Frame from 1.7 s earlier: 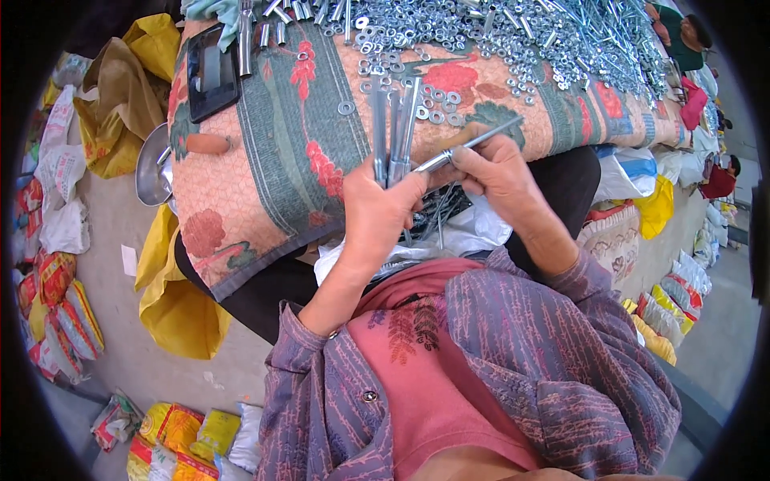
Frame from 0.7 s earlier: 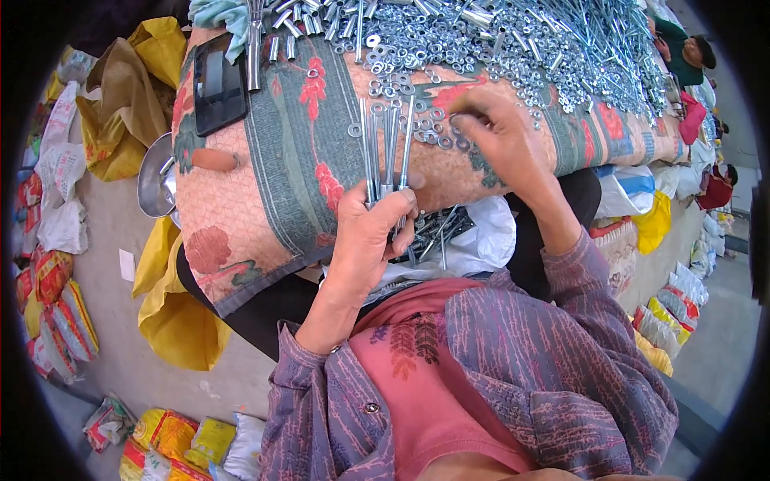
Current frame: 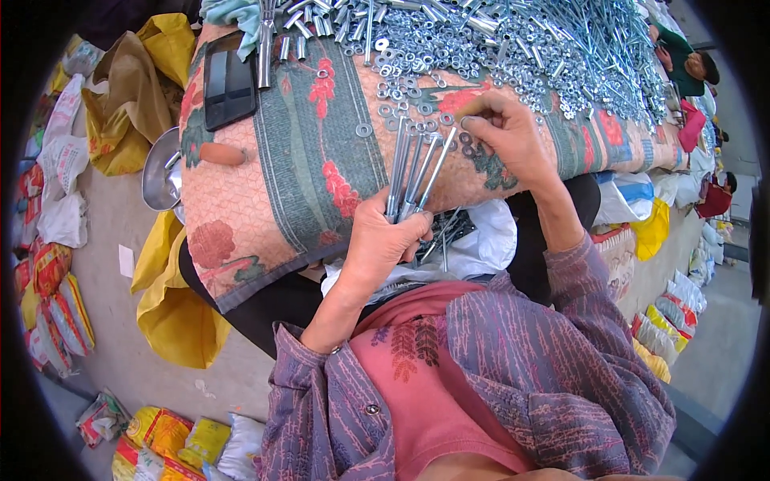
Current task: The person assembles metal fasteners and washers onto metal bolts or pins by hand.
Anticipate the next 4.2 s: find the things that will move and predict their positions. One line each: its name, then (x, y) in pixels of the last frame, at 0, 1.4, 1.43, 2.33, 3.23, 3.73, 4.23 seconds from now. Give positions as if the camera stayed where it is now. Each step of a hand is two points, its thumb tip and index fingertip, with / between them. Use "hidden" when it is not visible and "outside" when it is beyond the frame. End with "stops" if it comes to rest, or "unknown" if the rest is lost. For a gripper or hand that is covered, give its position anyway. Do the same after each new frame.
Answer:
long metal bolt with sleeve: (436, 172) (445, 163) (444, 163) (462, 173) (485, 168) stops
flat metal washer: (458, 125) (429, 194) (428, 195) (439, 200) (466, 188) (471, 183) (473, 184)
small hex nut: hidden (507, 79) (507, 79) (444, 194) (477, 175) stops
left hand: (428, 216)/(423, 205) (429, 216)/(426, 201) (429, 216)/(425, 202) (436, 215)/(432, 208) (442, 210)/(434, 209) (447, 207)/(438, 207) (447, 208)/(440, 206)
right hand: (467, 120)/(467, 115) (500, 82)/(509, 76) (501, 85)/(505, 78) (460, 183)/(449, 177) (507, 142)/(481, 132) (512, 142)/(478, 129) (521, 137)/(484, 129)

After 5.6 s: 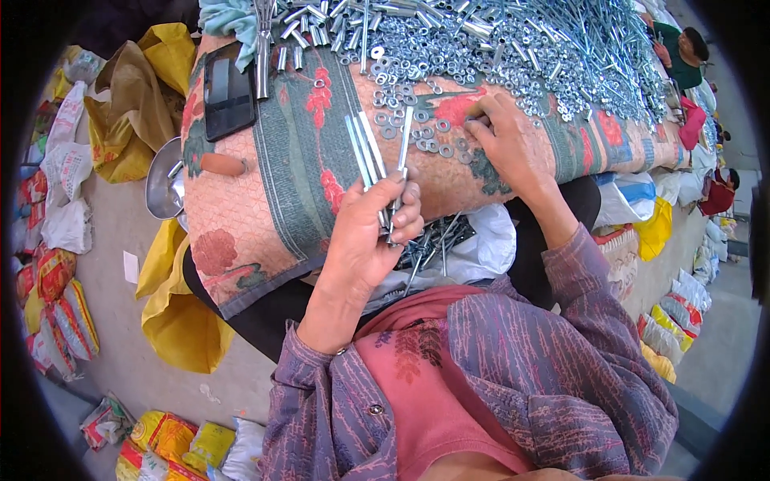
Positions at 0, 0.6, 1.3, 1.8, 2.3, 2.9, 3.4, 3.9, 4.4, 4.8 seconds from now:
bunch of long metal bolts: (379, 162) (376, 165) (406, 173) (392, 172) (389, 172) (397, 171) (394, 171) (387, 168) (397, 168) (404, 166)
long metal bolt with sleeve: (404, 144) (393, 141) (452, 173) (452, 165) (444, 163) (456, 173) (476, 160) (468, 172) (473, 170) (483, 172)
flat metal washer: hidden hidden (476, 133) (439, 196) (428, 195) (437, 204) (459, 175) (445, 187) hidden hidden
small hex nut: hidden hidden hidden hidden hidden (480, 133) (475, 159) (459, 177) (455, 183) (464, 184)
left hand: (402, 178)/(419, 175) (400, 182)/(408, 179) (433, 211)/(425, 200) (429, 211)/(426, 198) (423, 208)/(418, 197) (429, 214)/(428, 201) (423, 208)/(425, 203) (422, 202)/(421, 203) (433, 209)/(432, 210) (429, 205)/(429, 208)
right hand: (472, 125)/(477, 115) (439, 90)/(445, 85) (480, 126)/(472, 121) (494, 95)/(496, 82) (489, 79)/(495, 72) (486, 135)/(485, 124) (477, 164)/(469, 146) (480, 159)/(467, 144) (501, 151)/(473, 140) (487, 164)/(471, 157)

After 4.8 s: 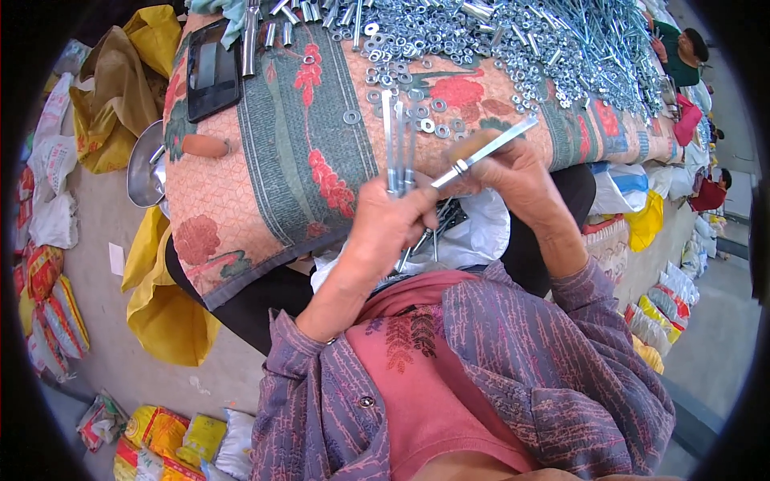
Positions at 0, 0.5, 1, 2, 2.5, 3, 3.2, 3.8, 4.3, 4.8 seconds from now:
bunch of long metal bolts: (398, 147) (438, 170) (388, 145) (385, 148) (400, 154) (394, 155) (392, 156) (397, 158) stops
long metal bolt with sleeve: hidden hidden hidden (416, 134) (437, 146) (432, 155) (440, 149) (438, 150) (449, 160) (469, 154)
flat metal washer: hidden hidden hidden hidden (466, 111) (435, 159) (420, 182) (421, 184) (427, 192) (437, 178)
small hex nut: hidden hidden hidden hidden hidden hidden hidden (461, 110) (475, 127) (467, 142)
left hand: (424, 187)/(423, 191) (433, 199)/(424, 183) (409, 180)/(415, 166) (401, 180)/(408, 180) (415, 187)/(414, 191) (415, 192)/(418, 195) (414, 193)/(419, 191) (416, 192)/(417, 194) (420, 199)/(424, 200) (420, 191)/(423, 190)
right hand: (485, 146)/(469, 139) (465, 165)/(458, 171) (444, 112)/(446, 98) (445, 76)/(441, 63) (467, 105)/(460, 104) (467, 124)/(466, 100) (491, 68)/(492, 57) (476, 112)/(466, 103) (480, 125)/(472, 112) (470, 155)/(456, 147)

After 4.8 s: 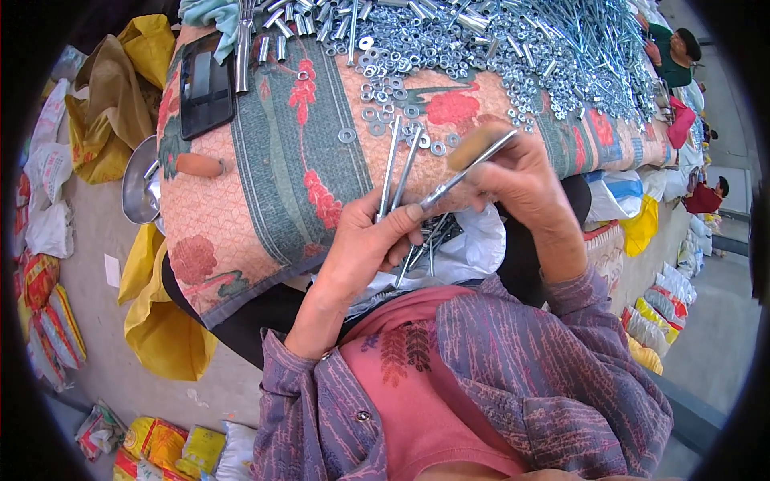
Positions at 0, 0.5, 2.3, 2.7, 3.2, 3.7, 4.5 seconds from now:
bunch of long metal bolts: (396, 172) (387, 163) (404, 148) (387, 150) (397, 146) (394, 152) (407, 168)
flat metal washer: (434, 195) (444, 181) hidden hidden hidden hidden hidden
small hex nut: (464, 158) (456, 174) hidden hidden hidden hidden hidden
left hand: (417, 208)/(420, 207) (417, 203)/(413, 202) (405, 190)/(415, 182) (393, 187)/(400, 185) (393, 186)/(404, 187) (397, 190)/(403, 191) (411, 206)/(409, 209)
right hand: (467, 172)/(454, 164) (474, 155)/(452, 144) (457, 141)/(463, 130) (464, 90)/(470, 90) (469, 100)/(461, 93) (438, 86)/(443, 77) (457, 128)/(457, 127)

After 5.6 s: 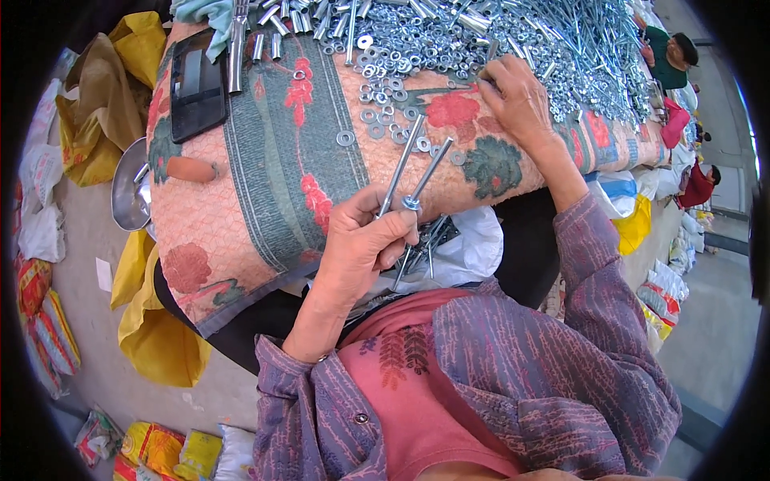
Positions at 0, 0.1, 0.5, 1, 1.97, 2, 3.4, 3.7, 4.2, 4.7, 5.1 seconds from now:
bunch of long metal bolts: (401, 166) (407, 167) (413, 177) (419, 167) (381, 164) (385, 163) (428, 170) (447, 177) (383, 155) (391, 145) (391, 148)
long metal bolt with sleeve: (428, 173) (434, 174) (438, 182) (462, 178) (449, 167) (452, 165) (466, 187) (470, 178) hidden hidden hidden
flat metal washer: (411, 203) (417, 204) (420, 211) (428, 202) (420, 191) (423, 189) (446, 199) hidden hidden hidden hidden
small hex nut: hidden hidden (457, 152) (484, 160) (432, 180) (433, 178) (451, 195) (445, 197) hidden hidden hidden
left hand: (408, 214)/(407, 210) (414, 213)/(414, 212) (417, 218)/(421, 214) (414, 208)/(424, 207) (408, 203)/(412, 213) (406, 202)/(410, 212) (436, 230)/(422, 219) (418, 215)/(417, 205) (407, 198)/(409, 174) (386, 185)/(407, 172) (386, 190)/(405, 175)
right hand: (485, 82)/(491, 77) (487, 75)/(494, 70) (461, 164)/(461, 143) (491, 167)/(472, 122) (469, 165)/(447, 140) (467, 164)/(445, 140) (461, 183)/(454, 195) (453, 187)/(448, 198) (415, 106)/(382, 89) (456, 99)/(449, 85) (446, 92)/(442, 79)

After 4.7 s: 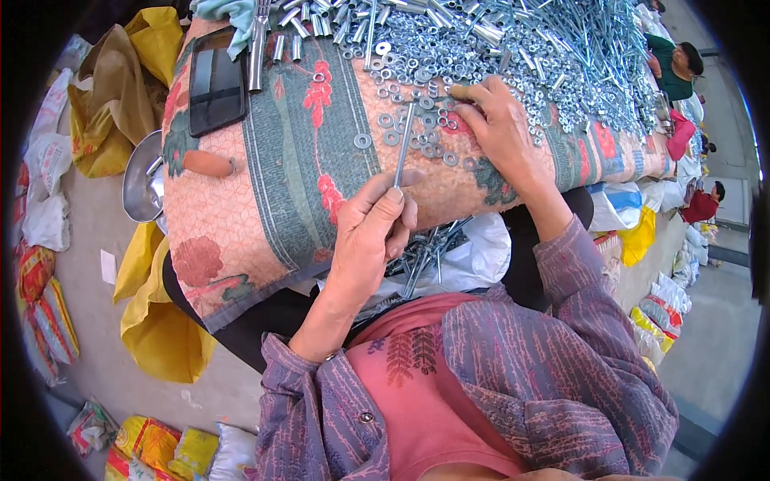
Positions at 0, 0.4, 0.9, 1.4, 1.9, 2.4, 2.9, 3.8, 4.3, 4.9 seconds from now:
bunch of long metal bolts: (403, 150) (403, 154) (424, 170) (439, 184) (438, 193) (441, 177) (442, 189) (425, 158) (428, 157) (461, 192)
flat metal washer: hidden hidden hidden (467, 145) (447, 172) (425, 202) (422, 214) (401, 195) (404, 198) (428, 217)
small hex nut: hidden hidden hidden hidden hidden (497, 86) (427, 209) (408, 185) (411, 187) hidden
left hand: (398, 189)/(417, 177) (398, 194)/(415, 180) (412, 210)/(420, 193) (420, 221)/(425, 211) (418, 224)/(432, 221) (421, 214)/(427, 208) (419, 220)/(419, 217) (405, 207)/(417, 225) (407, 204)/(418, 222) (420, 220)/(412, 229)
right hand: (466, 108)/(459, 93) (456, 100)/(452, 88) (451, 127)/(455, 114) (469, 140)/(463, 136) (471, 170)/(464, 151) (498, 92)/(499, 84) (436, 206)/(426, 195) (464, 165)/(436, 151) (462, 165)/(440, 158) (452, 196)/(441, 198)

